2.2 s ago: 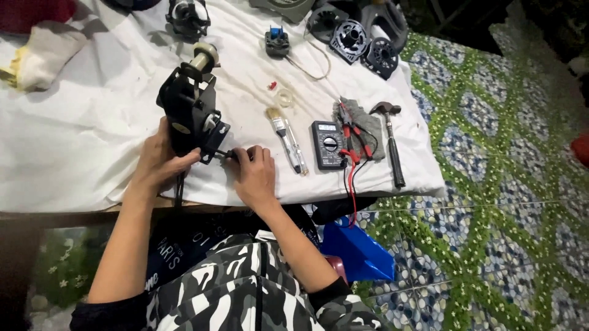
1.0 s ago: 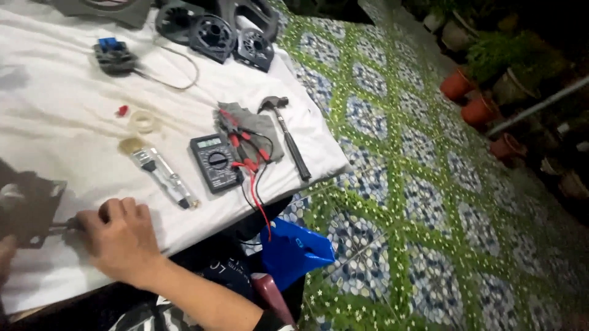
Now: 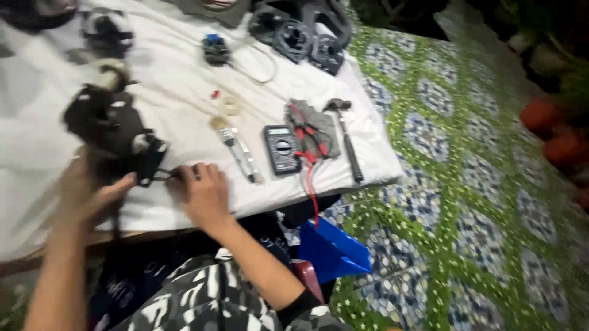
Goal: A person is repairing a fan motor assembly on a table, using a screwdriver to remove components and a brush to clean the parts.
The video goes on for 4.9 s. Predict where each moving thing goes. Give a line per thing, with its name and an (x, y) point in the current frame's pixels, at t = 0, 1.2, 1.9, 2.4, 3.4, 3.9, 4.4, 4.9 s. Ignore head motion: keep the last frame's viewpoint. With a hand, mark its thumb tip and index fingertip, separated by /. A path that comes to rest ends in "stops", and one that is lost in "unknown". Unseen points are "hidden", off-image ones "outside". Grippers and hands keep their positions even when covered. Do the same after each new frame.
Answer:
black motor assembly: (112, 127) (122, 132) (125, 131) (123, 130) stops
left hand: (131, 177)/(109, 149) (145, 179)/(110, 147) (149, 174)/(112, 151) (147, 173)/(112, 150) (219, 306)/(222, 297) unknown

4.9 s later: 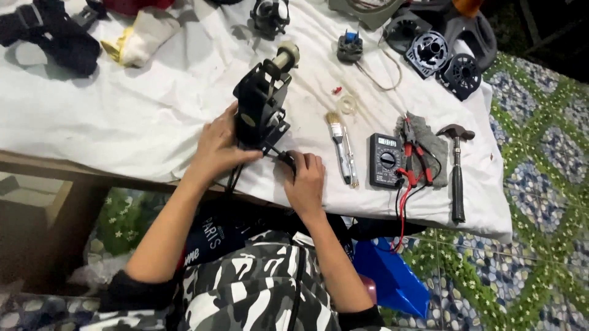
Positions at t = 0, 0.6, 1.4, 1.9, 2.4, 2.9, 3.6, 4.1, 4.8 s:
black-handled screwdriver: (286, 158) (287, 157) (288, 157) (288, 157) (286, 159) (290, 155) (290, 154) (316, 153) (315, 157)
left hand: (264, 157)/(234, 104) (260, 145)/(241, 127) (258, 142)/(243, 123) (259, 142)/(243, 123) (260, 140)/(245, 122) (264, 139)/(247, 121) (271, 142)/(245, 117) (272, 143)/(246, 116) outside
right hand: (281, 163)/(289, 154) (284, 161)/(290, 152) (285, 162)/(291, 153) (287, 163)/(290, 151) (288, 167)/(290, 155) (291, 163)/(294, 151) (292, 162)/(293, 148) (315, 164)/(320, 155) (314, 163)/(322, 157)

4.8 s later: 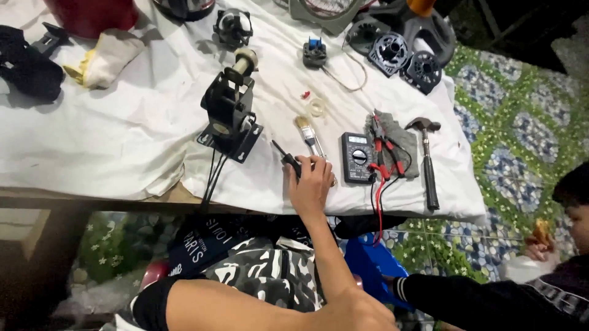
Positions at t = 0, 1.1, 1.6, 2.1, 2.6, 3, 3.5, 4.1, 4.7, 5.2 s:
black-handled screwdriver: (291, 162) (294, 166) (294, 166) (293, 162) (319, 162) (325, 154) (330, 160) stops
clear tester screwdriver: (323, 156) (323, 156) (326, 160) (283, 165) (310, 168) (311, 165) (263, 160) (264, 164) stops
left hand: outside (254, 149)/(212, 115) (240, 145)/(217, 118) (240, 145)/(217, 117) (241, 146)/(216, 116) (238, 149)/(217, 119) (241, 151)/(223, 121) stops
right hand: (290, 167)/(297, 161) (326, 168)/(331, 161) (329, 168)/(333, 164) (296, 179)/(298, 170) (314, 173)/(323, 171) (316, 170)/(329, 155) (269, 170)/(270, 160) (270, 171)/(268, 159) (273, 171)/(269, 162) (272, 166)/(271, 162)

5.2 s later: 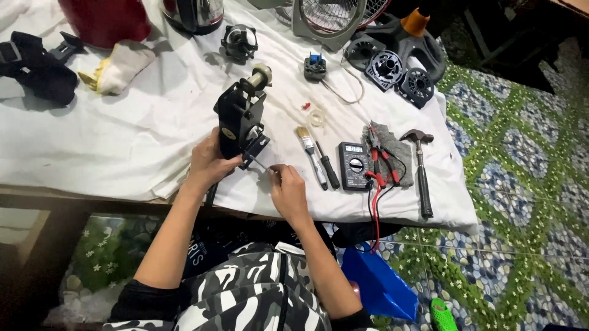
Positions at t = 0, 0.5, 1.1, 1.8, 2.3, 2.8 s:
clear tester screwdriver: (268, 170) (268, 172) (266, 171) (266, 172) (266, 170) (283, 158)
right hand: (272, 172)/(272, 168) (269, 178)/(272, 175) (268, 178)/(270, 177) (268, 178)/(269, 174) (269, 176)/(269, 170) (285, 161)/(287, 157)

